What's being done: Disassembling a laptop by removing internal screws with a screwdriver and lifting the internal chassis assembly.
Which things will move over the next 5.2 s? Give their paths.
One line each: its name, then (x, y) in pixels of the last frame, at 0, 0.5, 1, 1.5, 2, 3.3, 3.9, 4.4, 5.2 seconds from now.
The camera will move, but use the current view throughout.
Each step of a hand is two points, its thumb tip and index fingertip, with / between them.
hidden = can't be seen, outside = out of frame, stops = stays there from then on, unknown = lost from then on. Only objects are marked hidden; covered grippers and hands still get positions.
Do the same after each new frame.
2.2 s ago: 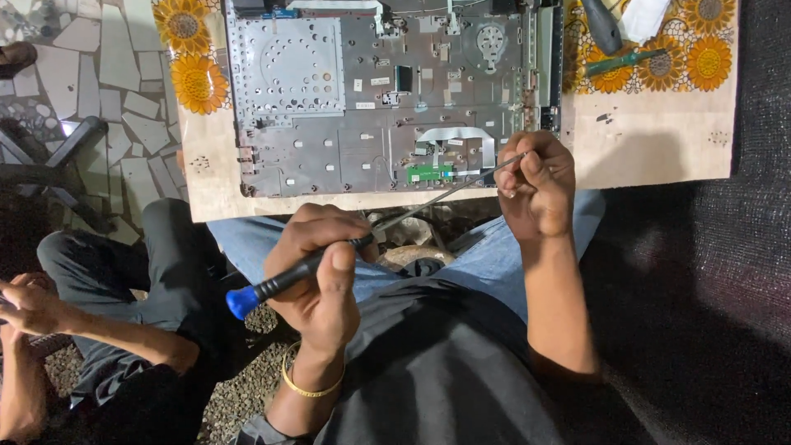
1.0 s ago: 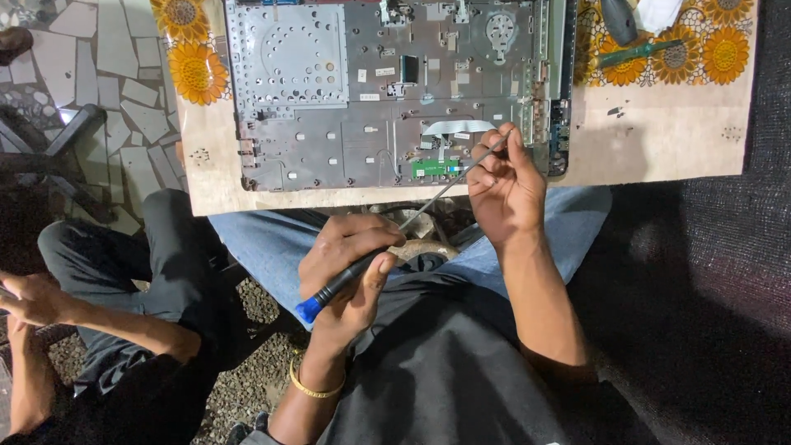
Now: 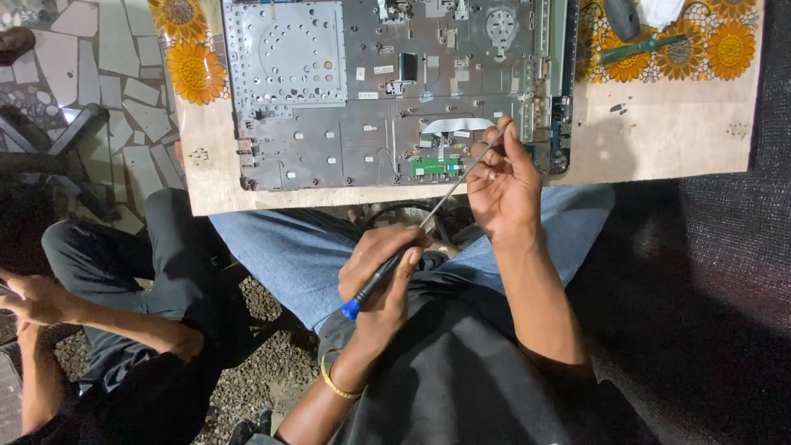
long screwdriver with black handle and blue cap: (414, 235) (407, 236) (340, 249) (343, 222) (365, 220) (327, 219) (325, 219) stops
left hand: (418, 247)/(418, 232) (416, 248)/(413, 236) (352, 240)/(353, 224) (363, 214)/(369, 206) (381, 218)/(387, 214) (347, 209)/(352, 206) (345, 212)/(349, 209) stops
right hand: (516, 130)/(506, 118) (519, 131)/(501, 121) (540, 131)/(518, 123) (481, 151)/(492, 143) (428, 160)/(440, 157) (428, 164)/(430, 152) stops

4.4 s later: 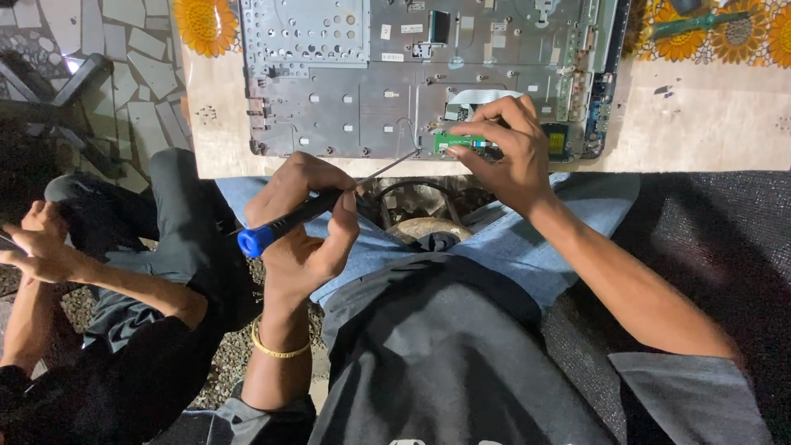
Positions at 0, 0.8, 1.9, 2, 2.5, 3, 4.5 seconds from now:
long screwdriver with black handle and blue cap: (331, 199) (332, 201) (337, 200) (340, 190) (519, 222) (660, 175) (624, 150)
left hand: (353, 190)/(359, 189) (355, 190)/(361, 191) (356, 200)/(356, 191) (353, 186)/(359, 177) (503, 243)/(515, 222) (472, 149)/(476, 133) (443, 175)/(455, 147)
right hand: (448, 142)/(449, 133) (448, 139)/(448, 130) (463, 149)/(468, 117) (483, 138)/(488, 116) (544, 202)/(511, 193) (671, 156)/(645, 172) (637, 130)/(610, 145)

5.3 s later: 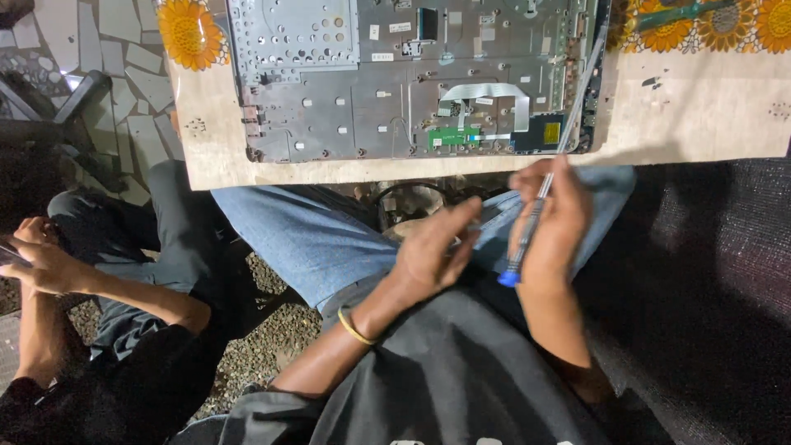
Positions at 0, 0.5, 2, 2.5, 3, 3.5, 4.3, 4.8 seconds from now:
long screwdriver with black handle and blue cap: (552, 171) (402, 194) (437, 123) (443, 124) (538, 144) (546, 134) (535, 142) (533, 132)
left hand: (472, 233)/(477, 202) (384, 204)/(395, 186) (468, 129)/(460, 117) (473, 132)/(463, 121) (535, 157)/(547, 122) (538, 158)/(555, 124) (525, 162)/(535, 132) (518, 161)/(538, 132)
right hand: (570, 155)/(535, 166) (454, 204)/(437, 204) (493, 209)/(478, 215) (494, 211)/(481, 214) (571, 158)/(585, 80) (528, 139)/(577, 98) (511, 153)/(524, 99) (526, 147)/(536, 115)

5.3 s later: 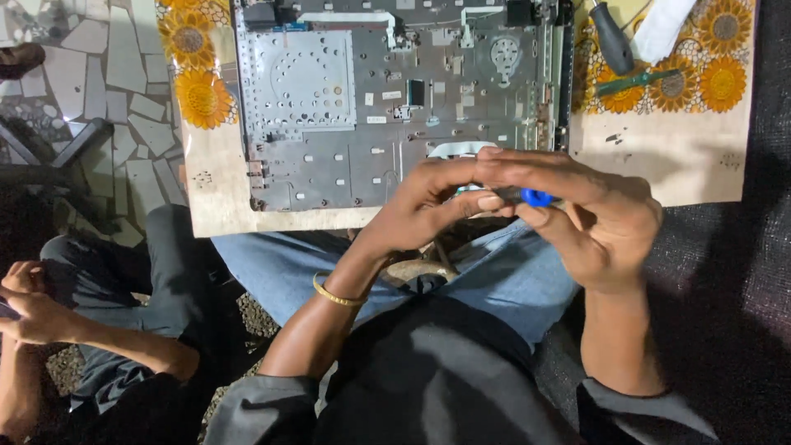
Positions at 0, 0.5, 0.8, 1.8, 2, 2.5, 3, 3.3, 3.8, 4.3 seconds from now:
long screwdriver with black handle and blue cap: (507, 194) (525, 168) (537, 176) (270, 236) (280, 234) (288, 233) stops
left hand: (496, 214)/(513, 176) (517, 190)/(525, 158) (526, 195)/(523, 174) (245, 252)/(234, 248) (256, 249)/(244, 244) (264, 249)/(251, 242) (263, 240)/(254, 236) (266, 244)/(254, 237) stops
right hand: (511, 215)/(519, 187) (528, 177)/(537, 156) (524, 179)/(579, 161) (624, 151)/(631, 138) (612, 146)/(617, 135) (610, 148)/(618, 143) (575, 150)/(581, 145) (622, 127)/(628, 118) (610, 134)/(613, 125) (642, 131)/(655, 123)

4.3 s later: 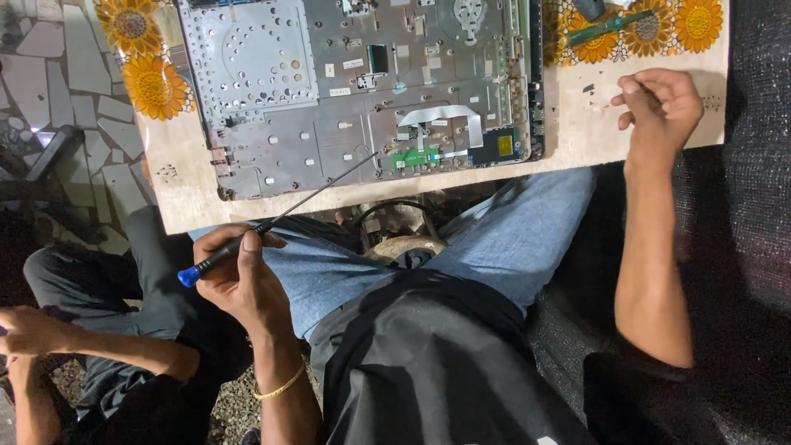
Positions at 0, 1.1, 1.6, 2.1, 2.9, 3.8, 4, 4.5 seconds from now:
long screwdriver with black handle and blue cap: (272, 222) (369, 227) (409, 260) (360, 241) (348, 238) (390, 257) (410, 264) (406, 262)
left hand: (250, 238)/(237, 232) (357, 237)/(347, 230) (412, 263)/(391, 277) (353, 241)/(345, 249) (343, 235)/(337, 241) (393, 265)/(380, 268) (418, 273)/(406, 278) (413, 270)/(402, 274)
right hand: (627, 87)/(640, 77) (504, 159)/(514, 167) (488, 166)/(501, 183) (468, 155)/(482, 156) (469, 157)/(476, 158) (470, 156)/(479, 164) stops

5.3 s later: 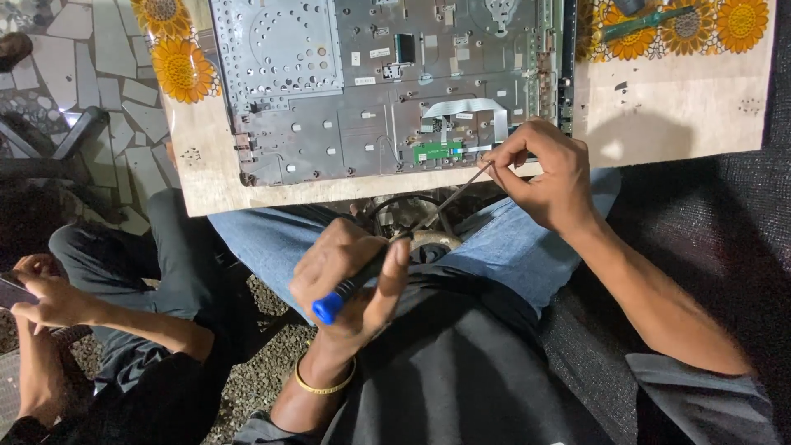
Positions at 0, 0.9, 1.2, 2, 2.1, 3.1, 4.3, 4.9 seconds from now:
long screwdriver with black handle and blue cap: (402, 240) (400, 251) (383, 240) (370, 202) (371, 200) (441, 147) (455, 136) (154, 219)
left hand: (401, 248)/(391, 251) (406, 239)/(392, 261) (388, 228)/(380, 245) (381, 180)/(368, 209) (382, 180)/(369, 208) (440, 170)/(438, 129) (452, 162)/(443, 135) (177, 195)/(164, 209)
right hand: (491, 155)/(501, 165) (470, 167)/(479, 161) (465, 165)/(474, 146) (467, 125)/(479, 121) (466, 125)/(478, 120) (424, 161)/(436, 134) (427, 145)/(454, 131) outside

